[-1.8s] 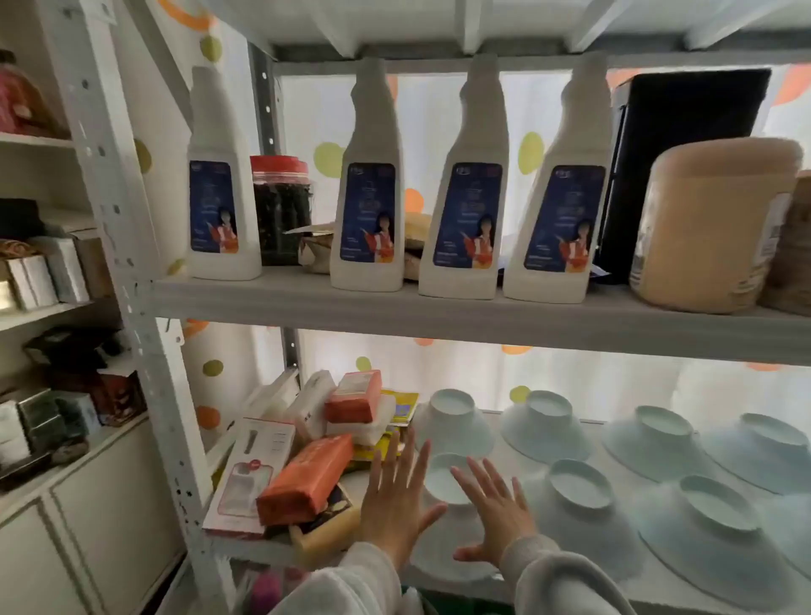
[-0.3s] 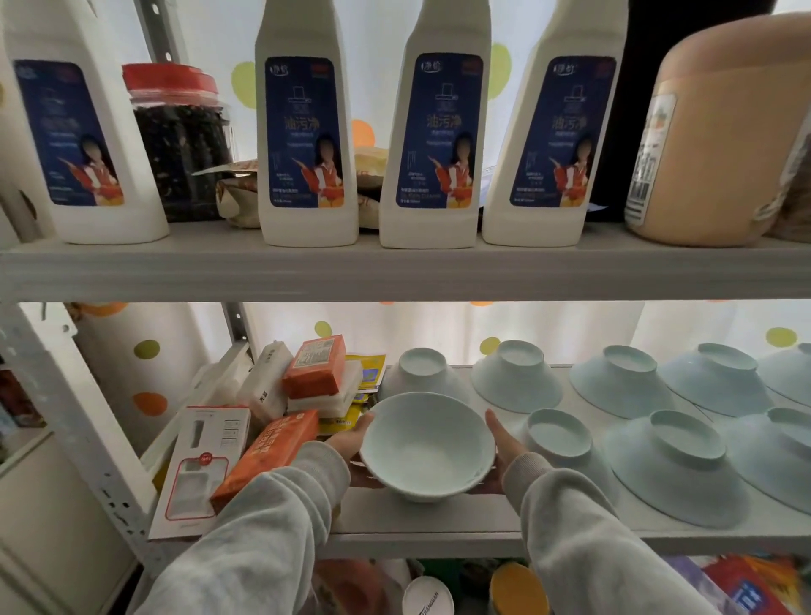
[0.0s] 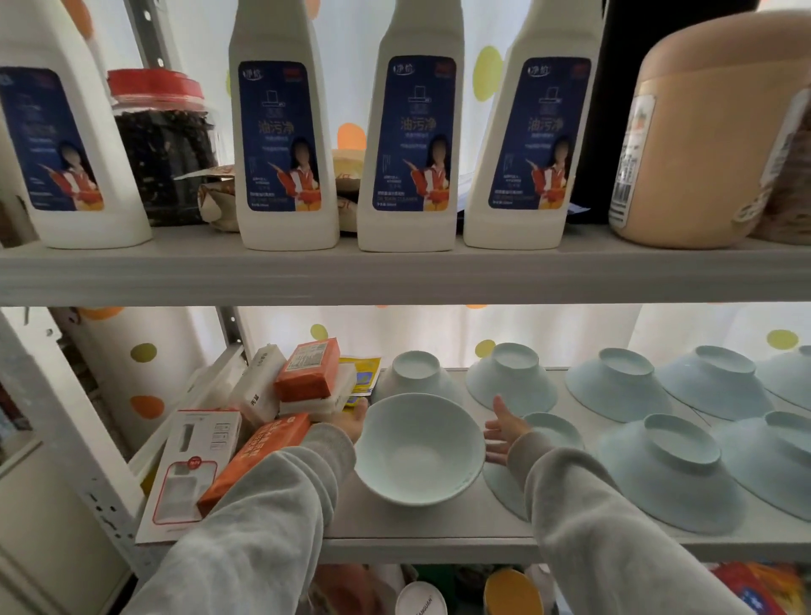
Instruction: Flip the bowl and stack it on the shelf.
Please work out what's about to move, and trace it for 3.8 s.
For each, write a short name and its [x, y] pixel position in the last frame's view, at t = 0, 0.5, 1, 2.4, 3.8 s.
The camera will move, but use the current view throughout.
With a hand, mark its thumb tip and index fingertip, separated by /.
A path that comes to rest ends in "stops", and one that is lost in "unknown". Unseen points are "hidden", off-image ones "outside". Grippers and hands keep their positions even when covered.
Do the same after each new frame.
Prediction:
pale blue ceramic bowl: [547, 437] [547, 437] [573, 474] [423, 431] [370, 438]
left hand: [364, 398]/[351, 420] [538, 420]/[501, 364] [584, 477]/[540, 397] [396, 389]/[372, 404] [477, 380]/[447, 375]
right hand: [491, 396]/[480, 428] [615, 412]/[589, 431] [634, 452]/[610, 471] [472, 388]/[481, 405] [568, 372]/[567, 410]

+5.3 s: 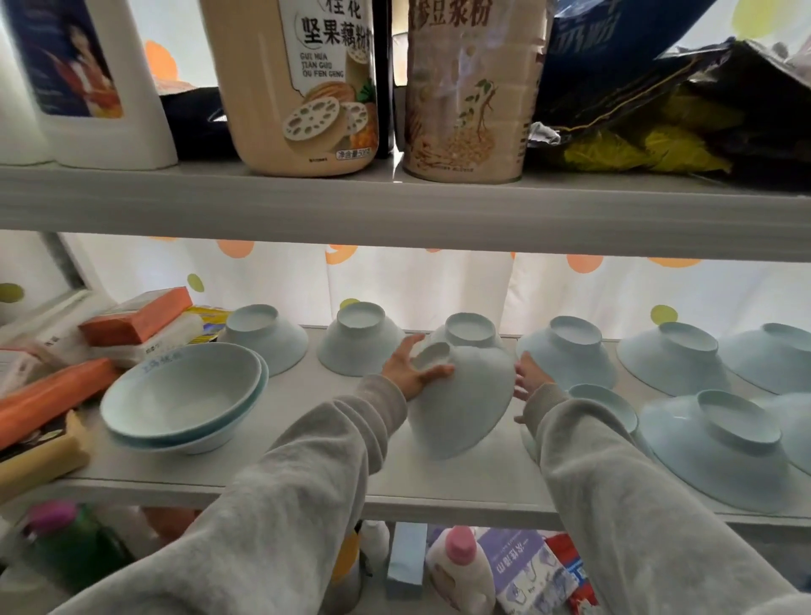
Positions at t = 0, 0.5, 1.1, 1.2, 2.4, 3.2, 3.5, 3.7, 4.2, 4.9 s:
pale blue ceramic bowl: [460, 399] [383, 370] [362, 405] stops
pale blue ceramic bowl: [602, 412] [602, 412] [602, 412] [602, 412] [586, 447] [611, 401] [575, 375] [521, 360] [385, 342] [350, 382]
left hand: [453, 364]/[429, 334] [344, 341]/[355, 371] [305, 322]/[308, 356] [314, 312]/[313, 340] [625, 420]/[571, 386] [631, 382]/[570, 358] [587, 338]/[550, 345] [497, 326]/[509, 337] [311, 282]/[321, 320] [322, 332]/[297, 360]
right hand: [523, 351]/[501, 367] [447, 332]/[431, 362] [430, 344]/[428, 371] [446, 339]/[443, 366] [669, 401]/[655, 434] [682, 384]/[645, 399] [610, 355]/[577, 380] [574, 342]/[550, 362] [446, 290]/[424, 320] [416, 328]/[406, 357]

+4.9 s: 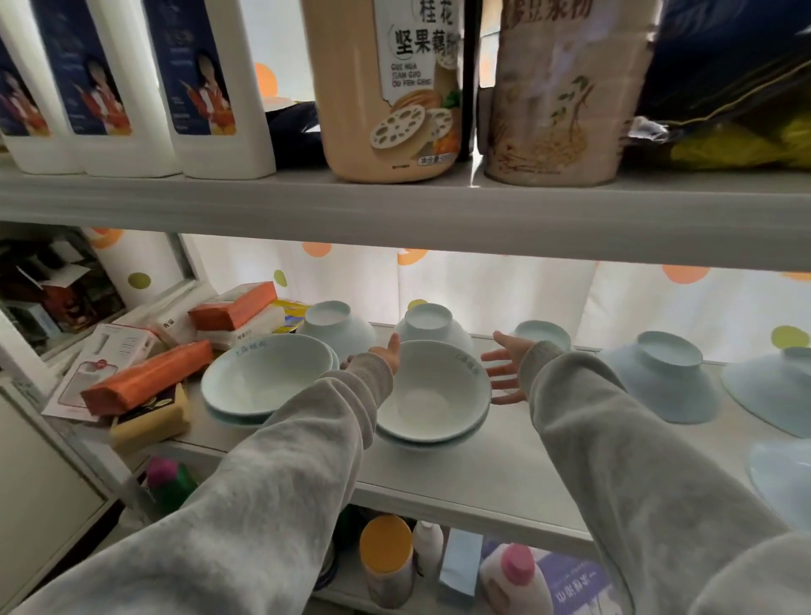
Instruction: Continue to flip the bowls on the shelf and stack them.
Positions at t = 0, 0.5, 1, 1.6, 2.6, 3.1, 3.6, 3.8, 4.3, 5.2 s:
pale blue ceramic bowl: [542, 337] [542, 337] [542, 337] [542, 337] [542, 368] [579, 413] [648, 463] [669, 475] [721, 490] [746, 474]
pale blue ceramic bowl: [431, 325] [431, 325] [431, 325] [431, 325] [439, 319] [478, 333] [526, 362] [531, 374] [550, 390] [550, 390]
left hand: [397, 333]/[372, 359] [531, 360]/[491, 353] [694, 398]/[644, 392] [539, 336]/[508, 322] [491, 332]/[476, 320] [532, 353]/[515, 340] [581, 383]/[556, 370] [588, 386]/[562, 372] [721, 468]/[681, 391] unknown
right hand: [492, 337]/[480, 366] [649, 382]/[628, 409] outside [646, 348]/[627, 371] [564, 334]/[551, 351] [612, 373]/[596, 396] [685, 412]/[678, 445] [723, 419]/[716, 444] [765, 443]/[748, 460] unknown

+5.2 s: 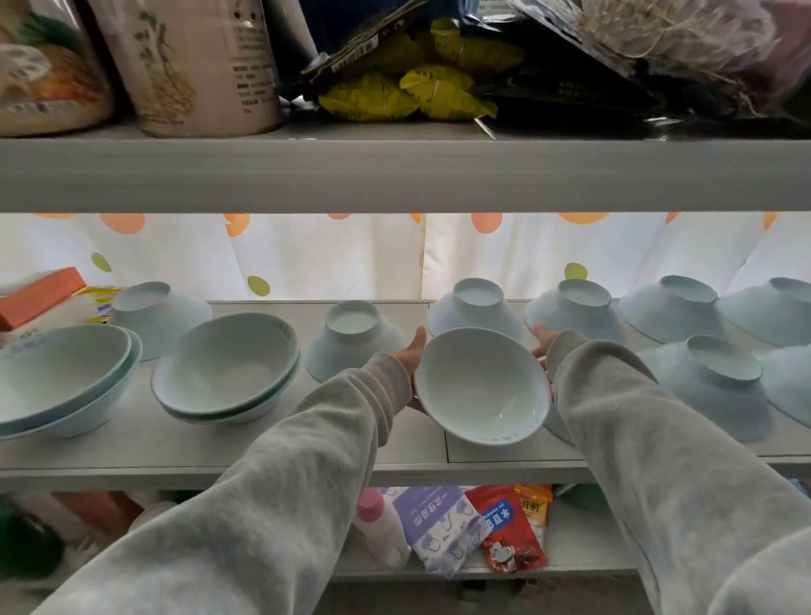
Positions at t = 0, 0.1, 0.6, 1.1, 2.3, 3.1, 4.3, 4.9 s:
pale blue ceramic bowl: [442, 384] [439, 381] [418, 366] stops
pale blue ceramic bowl: [352, 340] [352, 340] [359, 337] [361, 331] [475, 337] [473, 375] [352, 363] [352, 363]

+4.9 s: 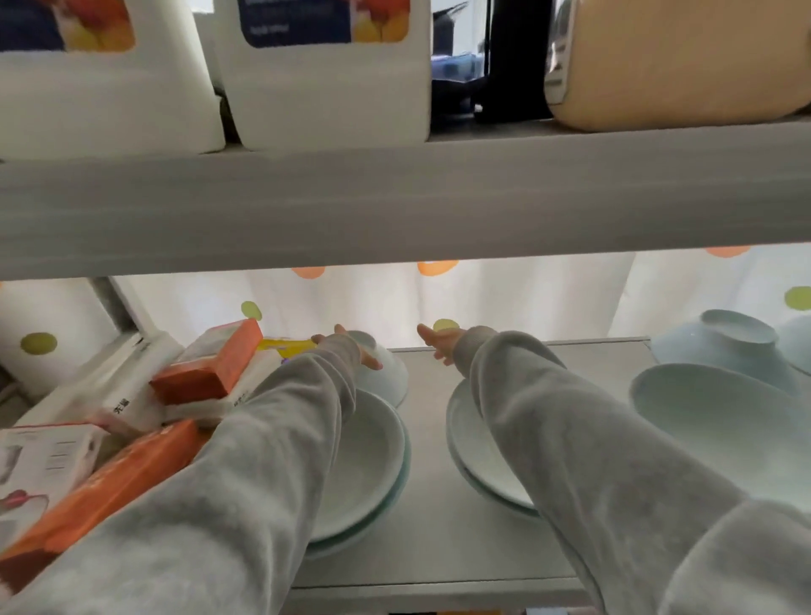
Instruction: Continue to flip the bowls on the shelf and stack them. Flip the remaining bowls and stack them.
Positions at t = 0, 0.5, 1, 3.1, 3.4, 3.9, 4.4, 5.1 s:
pale blue ceramic bowl: [376, 368] [384, 363] [490, 284] [775, 419] stops
left hand: [379, 369]/[329, 326] [387, 349]/[348, 322] [454, 254]/[464, 274] [712, 419]/[647, 422] outside outside outside outside/[743, 326]
right hand: [411, 327]/[434, 345] [425, 316]/[442, 335] [528, 268]/[528, 306] outside outside outside outside outside

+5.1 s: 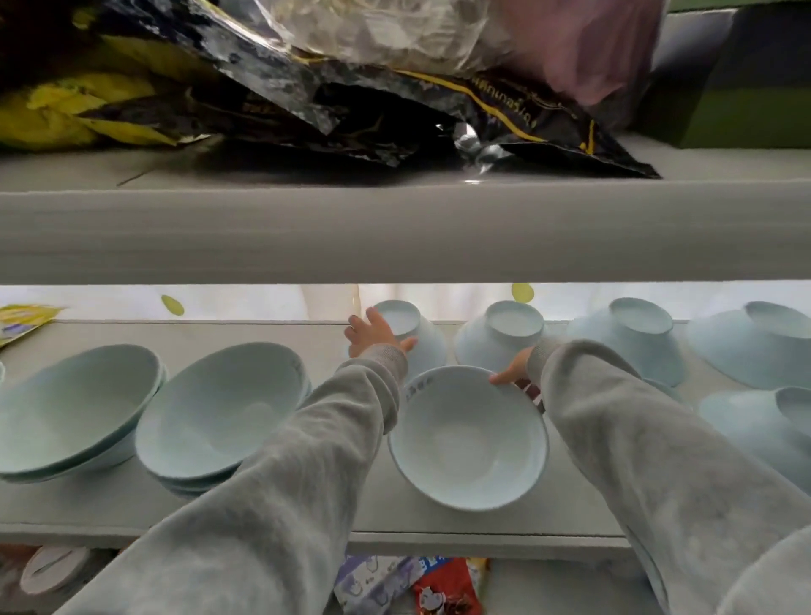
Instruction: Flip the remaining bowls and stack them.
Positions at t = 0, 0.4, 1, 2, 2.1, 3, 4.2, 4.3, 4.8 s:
pale blue ceramic bowl: [468, 437] [462, 461] [462, 461] [462, 461] [462, 461] hidden hidden hidden hidden
pale blue ceramic bowl: [408, 335] [415, 334] [429, 299] [468, 413] [465, 415] [439, 409] stops
pale blue ceramic bowl: [612, 463] [612, 463] [612, 463] [612, 463] [612, 463] [612, 463] [679, 427] [642, 422] [647, 429]
left hand: [414, 337]/[371, 316] [431, 329]/[382, 295] [409, 269]/[413, 266] [431, 339]/[392, 383] [426, 356]/[390, 388] [663, 378]/[605, 335] [645, 369]/[634, 389] [578, 349]/[550, 385] [573, 345]/[527, 349]
right hand: [487, 386]/[513, 399] [530, 367]/[527, 388] [524, 301]/[546, 301] [503, 349]/[528, 365] [494, 341]/[527, 364] [741, 361]/[706, 390] [687, 389]/[686, 390] [671, 387]/[676, 387] [665, 367]/[689, 387]

